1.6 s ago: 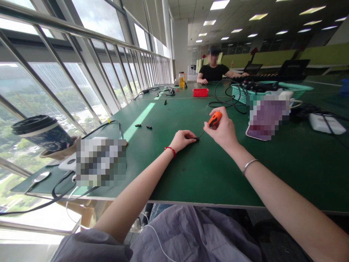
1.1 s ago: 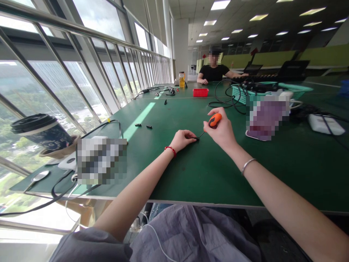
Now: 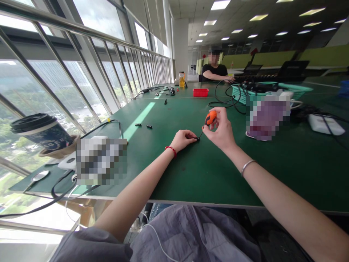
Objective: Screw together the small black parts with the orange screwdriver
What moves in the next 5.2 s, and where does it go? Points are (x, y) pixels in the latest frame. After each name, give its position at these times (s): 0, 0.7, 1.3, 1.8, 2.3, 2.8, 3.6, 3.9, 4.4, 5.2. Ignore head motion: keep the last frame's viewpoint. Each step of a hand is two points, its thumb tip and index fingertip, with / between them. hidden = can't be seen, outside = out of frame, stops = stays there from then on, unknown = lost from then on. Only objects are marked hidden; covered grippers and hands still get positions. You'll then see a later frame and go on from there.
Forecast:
orange screwdriver: (209, 119) (214, 125) (213, 122) (213, 120) (212, 120) (216, 127) (220, 126) (213, 130) (206, 136) (203, 140)
right hand: (203, 127)/(209, 114) (202, 124)/(207, 120) (204, 126)/(207, 118) (205, 127)/(208, 117) (203, 127)/(207, 117) (203, 125)/(207, 119) (209, 121)/(208, 125) (203, 127)/(204, 130) (200, 140)/(199, 137) (202, 140)/(198, 140)

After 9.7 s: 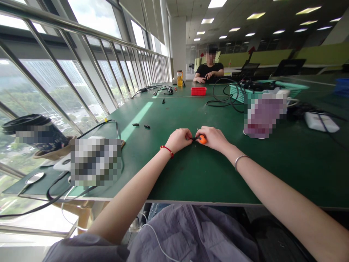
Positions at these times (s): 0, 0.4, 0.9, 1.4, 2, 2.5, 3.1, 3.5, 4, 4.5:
orange screwdriver: (202, 139) (202, 139) (202, 138) (205, 136) (214, 134) (212, 138) (210, 134) stops
thin black piece: hidden hidden hidden (193, 137) (202, 139) (202, 141) (199, 136) stops
left hand: (190, 141)/(191, 140) (191, 141)/(191, 141) (191, 139)/(191, 139) (191, 140)/(191, 139) (193, 144)/(196, 147) (196, 144)/(195, 147) (200, 136)/(199, 137) stops
right hand: (201, 140)/(197, 139) (201, 140)/(197, 139) (200, 140)/(197, 138) (198, 139)/(197, 138) (209, 139)/(206, 138) (208, 142)/(205, 141) (200, 139)/(200, 138) stops

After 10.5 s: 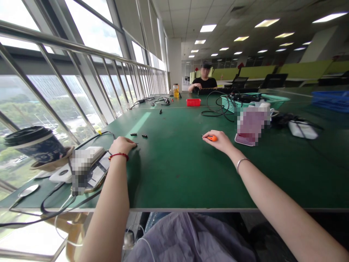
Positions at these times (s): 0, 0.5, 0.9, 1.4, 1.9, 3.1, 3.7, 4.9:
orange screwdriver: (212, 138) (211, 138) (211, 137) (210, 137) (206, 142) (201, 147) (200, 146) (208, 133)
small black part: (135, 146) (135, 146) (134, 146) (150, 145) (194, 149) stops
left hand: (136, 146)/(133, 145) (135, 145)/(131, 146) (134, 146)/(131, 146) (149, 145)/(148, 145) (193, 149)/(192, 149) (191, 149)/(191, 148) stops
right hand: (204, 140)/(203, 140) (204, 140)/(203, 140) (204, 140)/(203, 140) (203, 140)/(202, 140) (198, 147)/(197, 146) (198, 149)/(195, 147) (195, 148)/(195, 148) (199, 134)/(203, 138)

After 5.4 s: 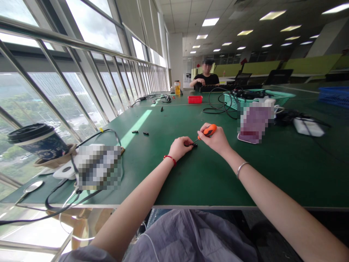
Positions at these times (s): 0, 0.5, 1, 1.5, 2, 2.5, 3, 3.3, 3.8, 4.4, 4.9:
right hand: (198, 133)/(202, 137) (197, 135)/(200, 126) (196, 137)/(199, 126) (195, 135)/(198, 129) (196, 135)/(198, 128) (196, 132)/(201, 124) (201, 129)/(203, 126) (200, 131)/(201, 130) (198, 133)/(200, 132) (207, 130)/(212, 137) (209, 129)/(213, 136)

